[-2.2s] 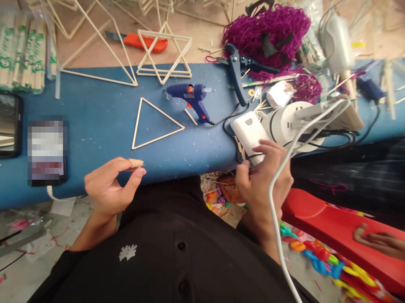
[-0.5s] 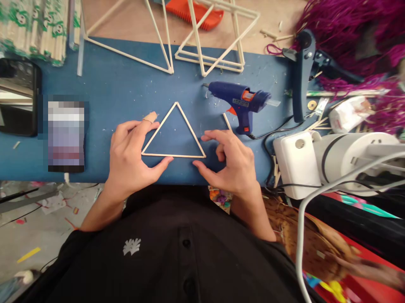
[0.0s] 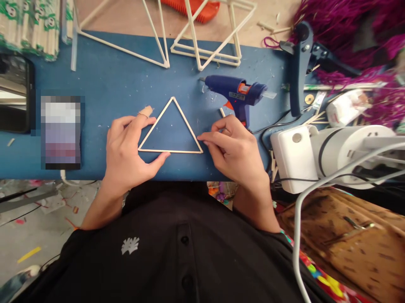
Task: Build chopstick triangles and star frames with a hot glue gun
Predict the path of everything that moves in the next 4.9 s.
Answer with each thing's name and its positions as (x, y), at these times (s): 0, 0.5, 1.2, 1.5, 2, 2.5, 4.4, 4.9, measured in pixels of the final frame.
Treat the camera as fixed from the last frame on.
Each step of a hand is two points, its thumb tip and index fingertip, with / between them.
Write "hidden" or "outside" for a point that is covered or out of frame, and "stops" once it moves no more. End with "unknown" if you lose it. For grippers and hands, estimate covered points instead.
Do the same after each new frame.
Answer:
right hand: (210, 139)/(197, 140) (216, 151)/(209, 153) (231, 194)/(227, 200) (222, 188)/(227, 191) (193, 155)/(199, 139) (187, 151)/(191, 135) unknown

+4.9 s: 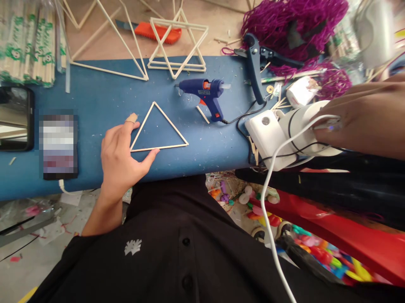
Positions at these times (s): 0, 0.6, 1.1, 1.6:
white USB cable: hidden (219, 204) (222, 185) (190, 194)
left hand: (154, 149)/(142, 116) (154, 148)/(141, 115) (153, 145)/(138, 116) (174, 175)/(168, 149)

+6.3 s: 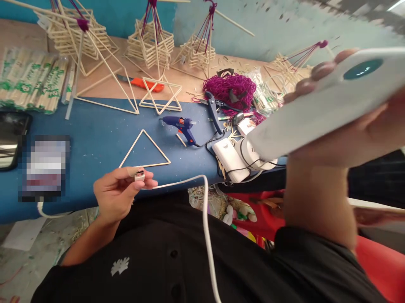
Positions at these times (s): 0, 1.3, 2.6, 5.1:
white power bank: (329, 101) (176, 193) (177, 206) hidden
white USB cable: (206, 189) (187, 243) (171, 250) hidden
left hand: (146, 179)/(142, 173) (145, 196)/(142, 199) (152, 204)/(151, 217) unknown
right hand: (390, 43)/(323, 66) (199, 174)/(155, 164) (186, 199)/(151, 208) unknown

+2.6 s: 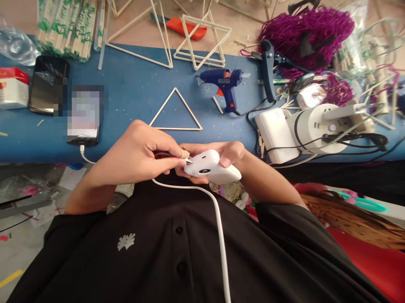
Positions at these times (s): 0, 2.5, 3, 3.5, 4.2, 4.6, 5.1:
white power bank: (213, 167) hidden hidden outside outside outside outside
white USB cable: (215, 202) hidden hidden outside outside outside outside

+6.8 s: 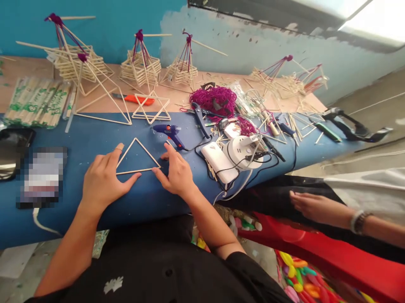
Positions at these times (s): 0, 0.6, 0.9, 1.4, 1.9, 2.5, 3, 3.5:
blue hot glue gun: (168, 131) (168, 131) (168, 131) (168, 131) (168, 131) (168, 131) (187, 127) (192, 171)
white power bank: (219, 162) (213, 156) (226, 161) (281, 97) (254, 104) (230, 109) (230, 109) hidden
left hand: (137, 170)/(122, 145) (139, 174)/(123, 146) (137, 172)/(122, 145) (136, 171)/(121, 146) (137, 172)/(122, 147) (135, 172)/(122, 147) (134, 174)/(122, 150) (144, 195)/(144, 184)
right hand: (152, 169)/(160, 144) (204, 157)/(213, 151) (215, 146)/(227, 144) (285, 60)/(288, 85) (256, 75)/(263, 90) (176, 149)/(185, 134) (178, 137)/(181, 135) (190, 178)/(189, 173)

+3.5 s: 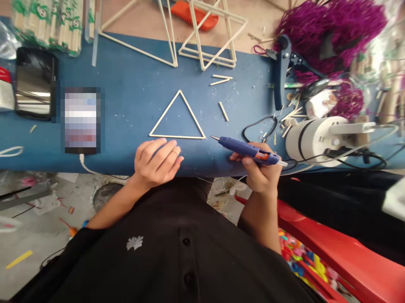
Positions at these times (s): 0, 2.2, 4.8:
blue hot glue gun: (249, 151) (247, 145) (178, 116)
left hand: (179, 161)/(180, 150) (187, 159)/(189, 138) (175, 165)/(175, 159)
right hand: (240, 158)/(238, 150) (244, 151)/(242, 144) (174, 127)/(190, 122)

